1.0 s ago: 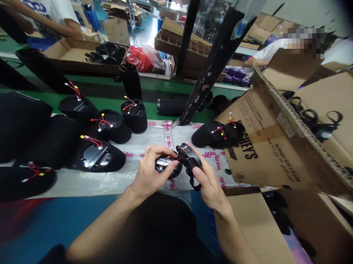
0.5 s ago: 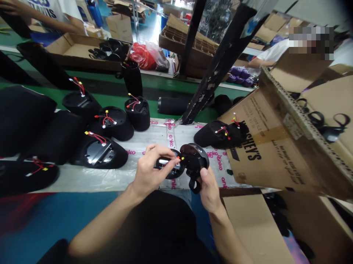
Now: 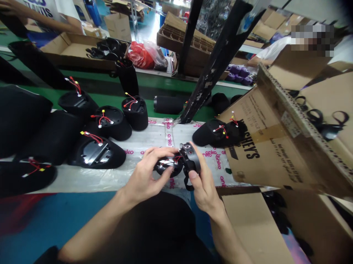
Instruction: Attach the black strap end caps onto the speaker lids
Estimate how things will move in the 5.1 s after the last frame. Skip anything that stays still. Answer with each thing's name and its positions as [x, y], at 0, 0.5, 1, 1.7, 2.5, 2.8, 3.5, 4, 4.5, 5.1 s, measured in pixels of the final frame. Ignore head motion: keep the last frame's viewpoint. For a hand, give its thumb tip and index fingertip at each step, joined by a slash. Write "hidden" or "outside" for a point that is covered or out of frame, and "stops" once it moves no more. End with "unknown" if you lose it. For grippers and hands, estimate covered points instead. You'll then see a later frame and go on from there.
black ring end cap with strap: [189, 159] [189, 160] [192, 160] [182, 163] [172, 161] [173, 161] [174, 162] [177, 165] [176, 165] [178, 167]
black speaker body with wires: [168, 166] [169, 165] [172, 164] [167, 163] [170, 164] [170, 164] [172, 165] [176, 168] [174, 167] [176, 170]
left hand: [170, 165]/[173, 156] [176, 164]/[177, 165] [175, 160]/[178, 162] [169, 159]/[172, 163] [164, 155]/[171, 155] [173, 157]/[177, 156] [181, 160]/[181, 162] [169, 153]/[177, 146] [174, 165]/[181, 165] [175, 159]/[178, 161]
right hand: [188, 170]/[191, 144] [191, 171]/[188, 148] [197, 168]/[190, 149] [177, 179]/[191, 145] [165, 179]/[179, 146] [168, 173]/[178, 150] [170, 173]/[183, 152] [175, 181]/[187, 156] stops

